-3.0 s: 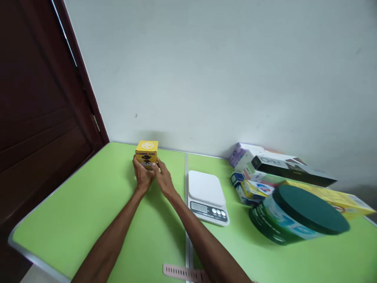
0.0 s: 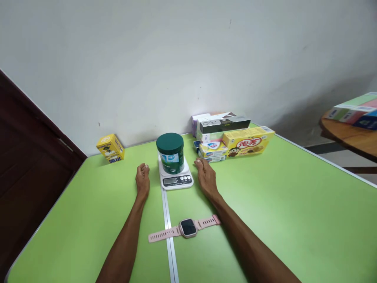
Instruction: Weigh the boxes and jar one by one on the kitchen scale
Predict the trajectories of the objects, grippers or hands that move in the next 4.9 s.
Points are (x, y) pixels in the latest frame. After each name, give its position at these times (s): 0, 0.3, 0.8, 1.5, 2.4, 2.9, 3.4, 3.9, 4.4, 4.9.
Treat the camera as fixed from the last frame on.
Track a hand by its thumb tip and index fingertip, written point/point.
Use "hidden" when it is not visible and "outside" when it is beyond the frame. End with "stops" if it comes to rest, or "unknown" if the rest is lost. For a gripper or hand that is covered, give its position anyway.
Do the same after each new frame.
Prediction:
green jar: (171, 153) (171, 153) (146, 148) (130, 142) stops
white and yellow soap box: (213, 151) (213, 151) (213, 151) (213, 151) (214, 149) (216, 152) (213, 155) (189, 152) (171, 160) (170, 161)
left hand: (147, 165)/(146, 164) (171, 167)/(152, 154) (157, 157)/(141, 150) (139, 147)/(122, 144) (211, 159)/(205, 144) (211, 163)/(206, 149) (206, 165)/(204, 151) (184, 164)/(180, 151) (166, 172)/(162, 153) (169, 172)/(164, 161)
right hand: (199, 160)/(194, 161) (195, 158)/(189, 153) (155, 154)/(156, 146) (148, 163)/(147, 160) (235, 152)/(228, 152) (231, 151)/(223, 152) (216, 161)/(219, 147) (195, 160)/(195, 146) (178, 167)/(179, 152) (174, 168)/(175, 158)

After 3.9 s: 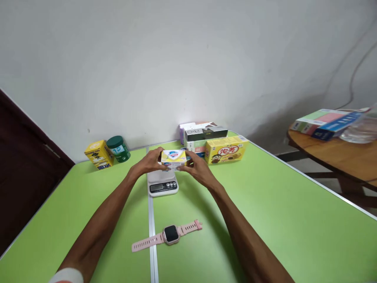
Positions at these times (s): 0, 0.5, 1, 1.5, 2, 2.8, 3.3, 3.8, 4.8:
white and yellow soap box: (173, 159) (157, 167) (157, 167) (129, 172) (102, 173) (97, 171) stops
yellow snack box with red lettering: (226, 150) (226, 150) (226, 150) (226, 150) (226, 150) (226, 150) (226, 150) (226, 152) (160, 164)
left hand: (168, 170)/(165, 158) (152, 178)/(149, 160) (154, 179)/(151, 167) (127, 183)/(125, 173) (101, 180)/(100, 172) (101, 187)/(92, 184) (204, 166)/(191, 151) (229, 167)/(205, 145) (148, 185)/(133, 169)
right hand: (178, 166)/(179, 153) (163, 174)/(165, 159) (159, 174)/(161, 164) (133, 180)/(137, 171) (106, 178)/(108, 169) (189, 170)/(191, 165) (249, 150)/(249, 148) (247, 153)/(237, 154) (183, 165)/(182, 162)

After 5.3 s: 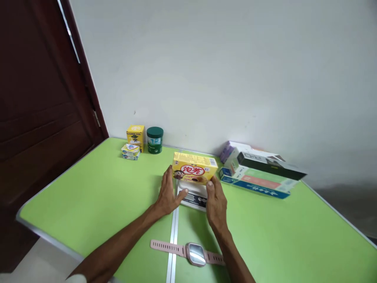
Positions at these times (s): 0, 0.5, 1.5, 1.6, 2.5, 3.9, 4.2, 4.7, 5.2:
yellow snack box with red lettering: (194, 169) (155, 154) (149, 149) stops
black and white toothpaste box: (271, 166) (271, 166) (271, 166) (271, 166) (249, 161) (184, 174) (139, 165) (135, 160) (134, 159)
left hand: (186, 189)/(171, 166) (153, 165)/(141, 154) (148, 163)/(142, 154) (154, 164)/(148, 153) (230, 174)/(220, 150) (173, 188)/(161, 168) (132, 169)/(123, 162) (127, 161)/(123, 158) (136, 161)/(129, 150)

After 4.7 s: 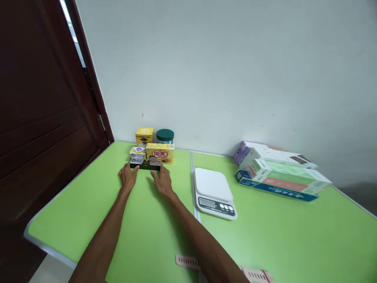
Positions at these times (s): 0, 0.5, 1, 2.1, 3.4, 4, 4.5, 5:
light green toothpaste box: (289, 172) (289, 172) (289, 172) (269, 167) (212, 180) (143, 159) stops
left hand: (137, 166)/(132, 163) (147, 166)/(140, 155) (180, 165)/(185, 165) (253, 170)/(239, 154) (202, 192)/(187, 172) (133, 160)/(127, 157) (134, 160)/(131, 159) (133, 160)/(125, 157)
right hand: (153, 171)/(159, 163) (160, 184)/(163, 172) (215, 198)/(206, 194) (348, 187)/(322, 175) (244, 196)/(236, 186) (156, 164)/(157, 157) (154, 164)/(158, 157) (169, 172)/(173, 160)

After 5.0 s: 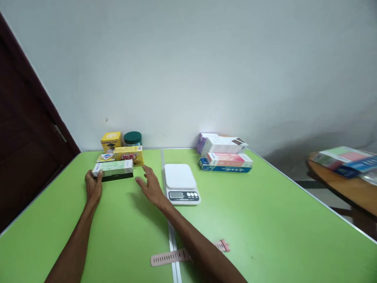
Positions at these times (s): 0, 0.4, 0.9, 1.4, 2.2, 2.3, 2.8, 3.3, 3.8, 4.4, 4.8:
pink toothpaste box: (229, 160) (229, 160) (225, 158) (209, 159) (180, 173) (180, 173) (163, 165) (112, 162) stops
left hand: (101, 171)/(92, 169) (167, 174)/(154, 161) (227, 166)/(210, 153) (208, 168)/(191, 152) (156, 178)/(143, 169) (159, 181)/(146, 169) (151, 180)/(137, 167) (103, 168)/(92, 164) (128, 179)/(109, 168) (217, 160)/(197, 155) (227, 165)/(203, 158)
right hand: (138, 176)/(141, 163) (263, 172)/(268, 170) (259, 163)/(252, 158) (240, 172)/(235, 163) (222, 180)/(215, 177) (218, 180)/(212, 175) (183, 175)/(183, 165) (124, 166)/(130, 156) (202, 173)/(206, 161) (260, 164)/(260, 162) (272, 170)/(260, 166)

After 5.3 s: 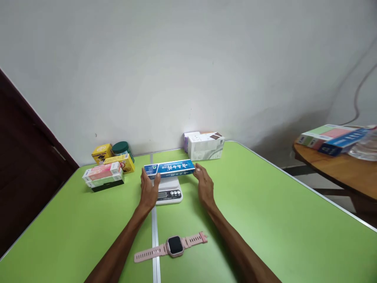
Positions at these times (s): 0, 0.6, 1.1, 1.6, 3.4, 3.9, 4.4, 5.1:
blue toothpaste box: (169, 168) (166, 173) (163, 175) (102, 164) (99, 165) stops
large white box: (206, 146) (206, 146) (206, 146) (206, 146) (208, 148) (182, 157) (164, 169) (164, 169)
left hand: (158, 173)/(144, 167) (130, 182)/(126, 177) (144, 183)/(137, 175) (83, 171)/(81, 168) unknown
right hand: (198, 168)/(194, 163) (200, 174)/(202, 171) (183, 174)/(184, 168) (118, 162)/(124, 156) (227, 150)/(219, 152) unknown

